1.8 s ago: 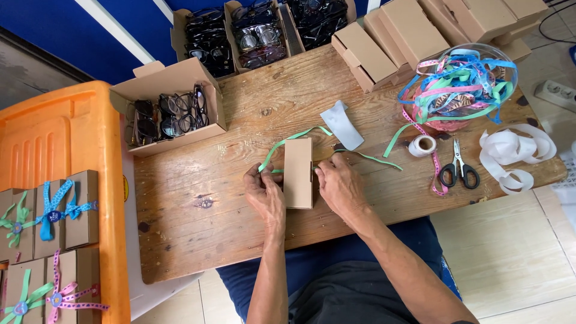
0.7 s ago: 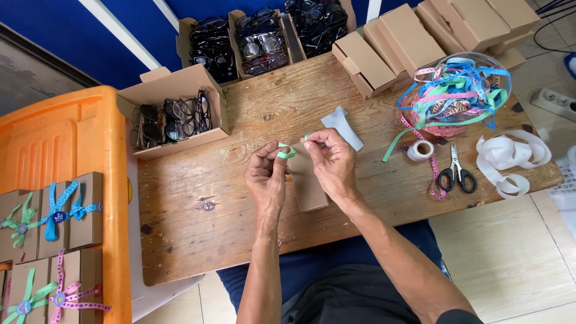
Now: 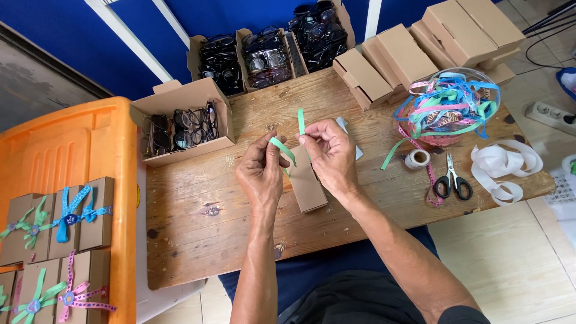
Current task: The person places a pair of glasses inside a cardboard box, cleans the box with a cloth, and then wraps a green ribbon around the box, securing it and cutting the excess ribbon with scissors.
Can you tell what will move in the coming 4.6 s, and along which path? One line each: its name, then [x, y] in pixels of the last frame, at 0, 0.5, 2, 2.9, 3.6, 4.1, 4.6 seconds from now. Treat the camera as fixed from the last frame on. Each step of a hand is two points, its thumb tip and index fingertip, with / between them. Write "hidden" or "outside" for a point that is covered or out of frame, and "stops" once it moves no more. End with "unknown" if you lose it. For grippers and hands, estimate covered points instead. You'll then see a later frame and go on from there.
small brown cardboard box: [306, 180] [306, 180] [306, 180] [306, 180] [316, 177] stops
green ribbon: [288, 151] [282, 141] [307, 147] [311, 156] [306, 154] [304, 150] [306, 129]
left hand: [274, 139]/[274, 132] [267, 135]/[269, 128] [298, 138]/[305, 148] [305, 156]/[308, 155] [328, 190]/[315, 158] [331, 185]/[314, 156] [329, 185]/[304, 155]
right hand: [302, 137]/[304, 132] [289, 134]/[293, 128] [298, 146]/[298, 141] [306, 137]/[317, 125] [302, 131]/[313, 118] [300, 146]/[310, 130] [297, 108]/[309, 95]

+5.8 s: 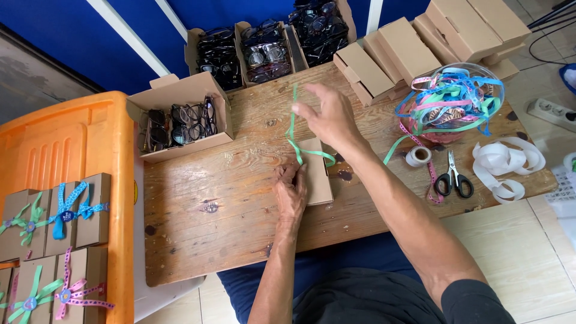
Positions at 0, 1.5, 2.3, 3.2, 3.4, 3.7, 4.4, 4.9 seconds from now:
green ribbon: [297, 148] [294, 155] [298, 161] [300, 164] [302, 165] [300, 162] [299, 157] [304, 160]
right hand: [296, 104]/[304, 88] [303, 161]/[302, 160] [308, 163]/[306, 165] [313, 164]/[320, 163] [315, 165]/[315, 159] [309, 169]/[305, 157] [309, 160]/[311, 164] [315, 165]/[314, 169]

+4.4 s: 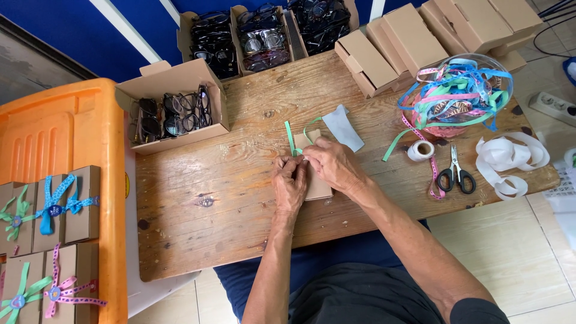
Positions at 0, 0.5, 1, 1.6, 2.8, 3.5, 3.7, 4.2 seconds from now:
green ribbon: [298, 151] [303, 154] [304, 156] [304, 162] [298, 163] [312, 162] stops
left hand: [303, 161]/[305, 159] [302, 160]/[300, 155] [309, 167]/[303, 160] [305, 172]/[301, 174] [286, 162]/[281, 160] [293, 163]/[292, 153] [303, 164]/[300, 153] [302, 165]/[299, 162]
right hand: [309, 155]/[310, 159] [314, 159]/[313, 163] [312, 158]/[312, 165] [312, 161]/[312, 166] [311, 160]/[311, 161] [329, 163]/[326, 160] stops

